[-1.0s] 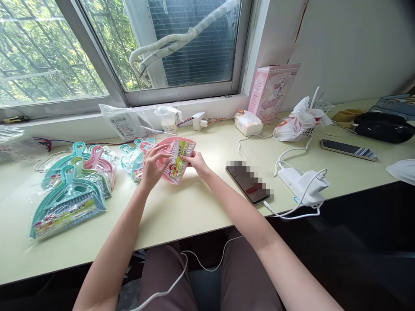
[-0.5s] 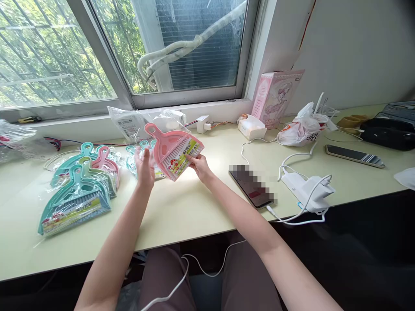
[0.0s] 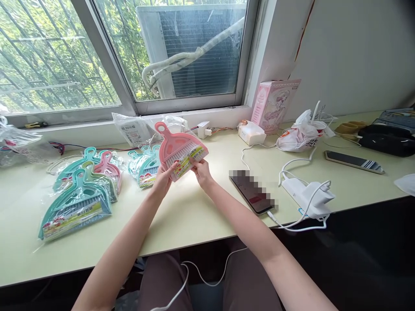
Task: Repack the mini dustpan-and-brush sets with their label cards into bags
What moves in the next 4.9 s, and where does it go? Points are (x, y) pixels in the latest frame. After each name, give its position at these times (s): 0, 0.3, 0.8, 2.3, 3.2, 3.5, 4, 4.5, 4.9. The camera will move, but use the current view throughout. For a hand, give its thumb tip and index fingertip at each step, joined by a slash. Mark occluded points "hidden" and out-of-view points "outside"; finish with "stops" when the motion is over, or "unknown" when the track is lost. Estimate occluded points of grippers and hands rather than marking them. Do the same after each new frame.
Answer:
pink dustpan-and-brush set with label card: (180, 153) (180, 153) (183, 155) (189, 147) (162, 148) (171, 152) (180, 156) (178, 152) (183, 151)
clear plastic bag: (174, 146) (174, 147) (180, 149) (188, 145) (162, 148) (171, 152) (180, 156) (178, 152) (183, 151)
left hand: (179, 163)/(177, 156) (180, 166)/(175, 156) (184, 168)/(178, 155) (186, 165)/(190, 160) (161, 162)/(158, 157) (166, 165)/(165, 160) (174, 169)/(174, 167) (176, 169)/(175, 164) (179, 172)/(174, 153)
right hand: (189, 158)/(190, 156) (193, 157)/(191, 157) (198, 154)/(194, 159) (192, 156)/(196, 152) (195, 159)/(183, 151) (193, 156)/(189, 155) (195, 149)/(196, 153) (195, 152)/(200, 143) (197, 153)/(199, 154)

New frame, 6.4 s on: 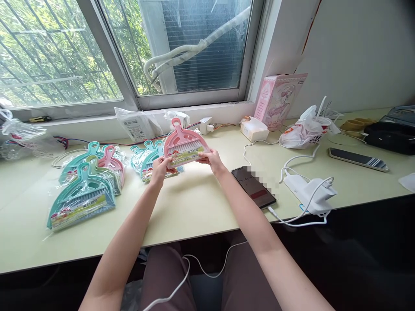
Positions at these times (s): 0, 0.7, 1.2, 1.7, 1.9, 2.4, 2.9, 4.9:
pink dustpan-and-brush set with label card: (184, 145) (211, 143) (214, 145) stops
clear plastic bag: (184, 145) (211, 143) (214, 145) stops
teal mini dustpan: (152, 164) (152, 164) (152, 164) (152, 164) (152, 164) (170, 161) (180, 164) (186, 150)
teal mini brush: hidden (164, 160) (164, 160) (164, 160) (164, 160) (169, 159) (172, 163) (171, 149)
colorful label card: (168, 172) (168, 172) (168, 172) (168, 172) (168, 172) (166, 171) (170, 174) (176, 168)
clear plastic bag: hidden (164, 161) (164, 161) (164, 161) (164, 161) (169, 161) (172, 165) (172, 152)
left hand: (173, 158)/(172, 160) (150, 162)/(144, 158) (153, 164)/(143, 160) (155, 166)/(145, 160) (155, 166)/(144, 161) (159, 163)/(147, 159) unknown
right hand: (198, 154)/(199, 151) (221, 151)/(220, 149) unknown

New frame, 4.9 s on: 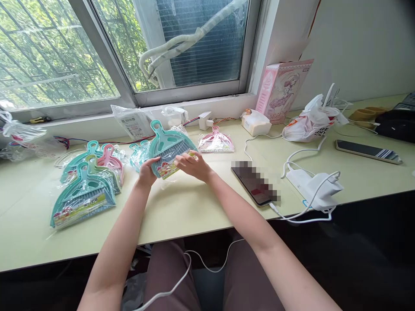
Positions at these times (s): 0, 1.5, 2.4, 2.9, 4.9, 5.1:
teal mini dustpan: (170, 148) (160, 156) (154, 147) (150, 148) hidden (166, 150)
teal mini brush: (169, 146) (157, 158) (155, 148) (151, 148) (191, 152) (190, 153)
colorful label card: (174, 165) (165, 155) (163, 165) (170, 181) stops
clear plastic bag: (170, 149) hidden (127, 154) hidden hidden (140, 152)
right hand: (184, 167)/(173, 166) (184, 157)/(176, 156) (180, 166)/(180, 167) (182, 183)/(186, 182) (188, 142)/(190, 151) (185, 144)/(191, 152)

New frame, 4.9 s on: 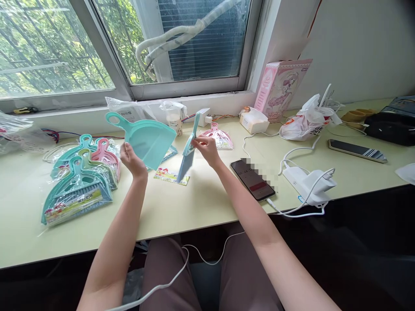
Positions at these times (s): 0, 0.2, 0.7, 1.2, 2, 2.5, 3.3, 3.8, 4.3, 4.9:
teal mini dustpan: hidden (164, 146) (183, 154) (182, 155) (183, 158) (183, 151) (154, 141) (162, 143) (164, 144) (175, 145)
teal mini brush: (190, 148) (189, 148) (184, 152) (182, 152) (182, 155) (183, 149) (155, 139) (163, 142) (165, 143) (173, 142)
colorful label card: (171, 176) (171, 176) (171, 176) (171, 176) (171, 176) (171, 176) (171, 177) (181, 175) (177, 169) (181, 152)
right hand: (189, 137)/(189, 146) (185, 139)/(190, 148) (183, 143)/(189, 151) (190, 136)/(192, 131) (185, 146)/(184, 142) (191, 135)/(188, 135) (182, 182)/(175, 177) (187, 176)/(185, 170) (187, 167)/(181, 163) (192, 146)/(194, 145)

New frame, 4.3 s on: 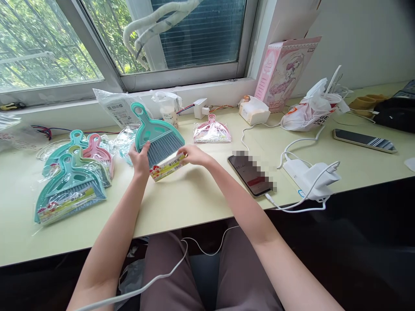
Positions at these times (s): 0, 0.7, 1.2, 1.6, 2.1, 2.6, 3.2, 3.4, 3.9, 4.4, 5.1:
teal mini dustpan: (158, 139) (168, 140) (167, 139) (163, 144) (163, 146) (178, 136) (173, 153) (173, 154) (170, 150) (174, 143) (171, 142)
teal mini brush: (158, 137) (166, 136) (166, 136) (162, 141) (162, 142) (176, 133) (170, 151) (170, 152) (168, 149) (171, 140) (168, 138)
colorful label card: (168, 166) (171, 148) (174, 144) (171, 143) (170, 144) (177, 136) (171, 152) (170, 153) (169, 150) (172, 144) (169, 142)
clear plastic bag: (124, 142) (124, 142) (124, 142) (131, 135) (132, 136) (120, 143) (121, 144) (122, 142) (133, 130) (131, 121) (123, 117)
left hand: (150, 141)/(148, 140) (169, 148)/(162, 139) (170, 147)/(160, 139) (144, 149)/(137, 139) (133, 143)/(132, 141) (120, 161)/(130, 158) (150, 151)/(145, 145) (142, 154)/(146, 151) (143, 143)/(148, 140) (145, 141)/(152, 137) (146, 146)/(120, 128)
right hand: (182, 163)/(176, 159) (187, 140)/(189, 139) (175, 141)/(180, 143) (174, 144)/(177, 146) (173, 145)/(177, 146) (187, 141)/(190, 138) (184, 149)/(184, 146) (184, 150)/(184, 147) (181, 148)/(182, 145) (184, 142)/(186, 139) (180, 142)/(184, 139)

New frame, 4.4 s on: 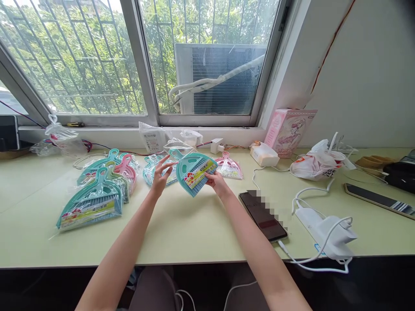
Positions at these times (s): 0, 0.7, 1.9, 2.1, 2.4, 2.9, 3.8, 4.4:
teal mini dustpan: (195, 172) (193, 170) (193, 167) (194, 166) (194, 166) (195, 166) (201, 163) (193, 166)
teal mini brush: (193, 168) (191, 167) (192, 164) (193, 162) (193, 163) (194, 163) (200, 160) (192, 163)
clear plastic bag: (172, 152) (167, 148) (189, 157) (191, 156) (191, 158) (193, 159) (200, 159) (193, 166)
left hand: (173, 167)/(178, 164) (171, 171)/(157, 154) (181, 171)/(184, 167) (185, 172)/(187, 167) (192, 178)/(182, 160) (192, 175)/(179, 158) (193, 173)/(196, 170) (191, 177)/(189, 174)

